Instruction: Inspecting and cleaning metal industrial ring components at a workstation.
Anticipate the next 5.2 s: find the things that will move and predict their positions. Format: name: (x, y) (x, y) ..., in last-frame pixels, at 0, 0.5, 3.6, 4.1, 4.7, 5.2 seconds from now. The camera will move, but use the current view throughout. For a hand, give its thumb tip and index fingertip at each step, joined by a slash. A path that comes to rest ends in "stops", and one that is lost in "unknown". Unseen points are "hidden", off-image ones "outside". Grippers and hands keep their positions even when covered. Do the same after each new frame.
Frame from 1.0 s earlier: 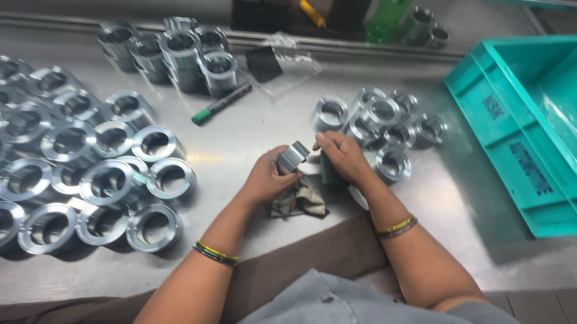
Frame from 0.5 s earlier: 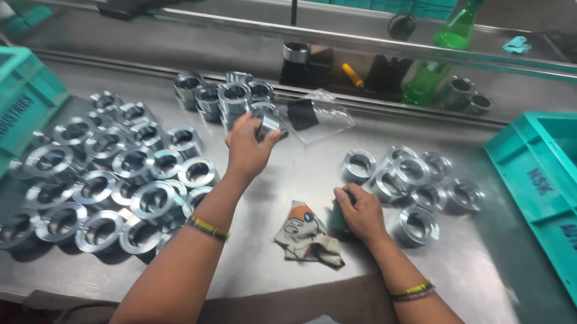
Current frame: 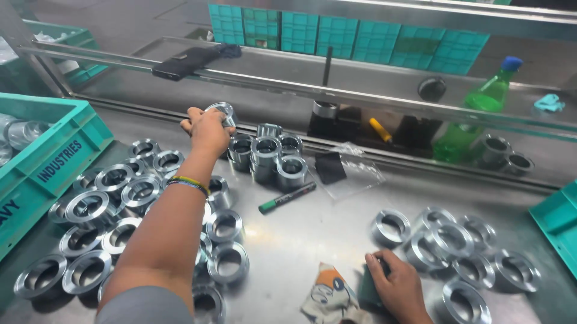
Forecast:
shiny steel ring: (221, 114) (232, 117) (240, 128) stops

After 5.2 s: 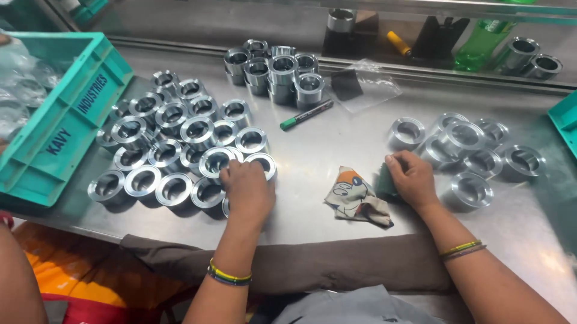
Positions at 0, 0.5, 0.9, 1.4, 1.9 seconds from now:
shiny steel ring: (261, 167) (322, 134) (337, 140) (349, 150) (352, 156)
green scouring pad: (386, 181) (383, 176) (445, 217) stops
left hand: (274, 181)/(260, 171) (320, 130)/(322, 132) (336, 154)/(332, 141) (347, 168)/(348, 144) (348, 176)/(352, 147)
right hand: (387, 158)/(390, 160) (385, 155)/(387, 158) (400, 178)/(404, 171) (347, 148)/(346, 133) (363, 136)/(345, 138)

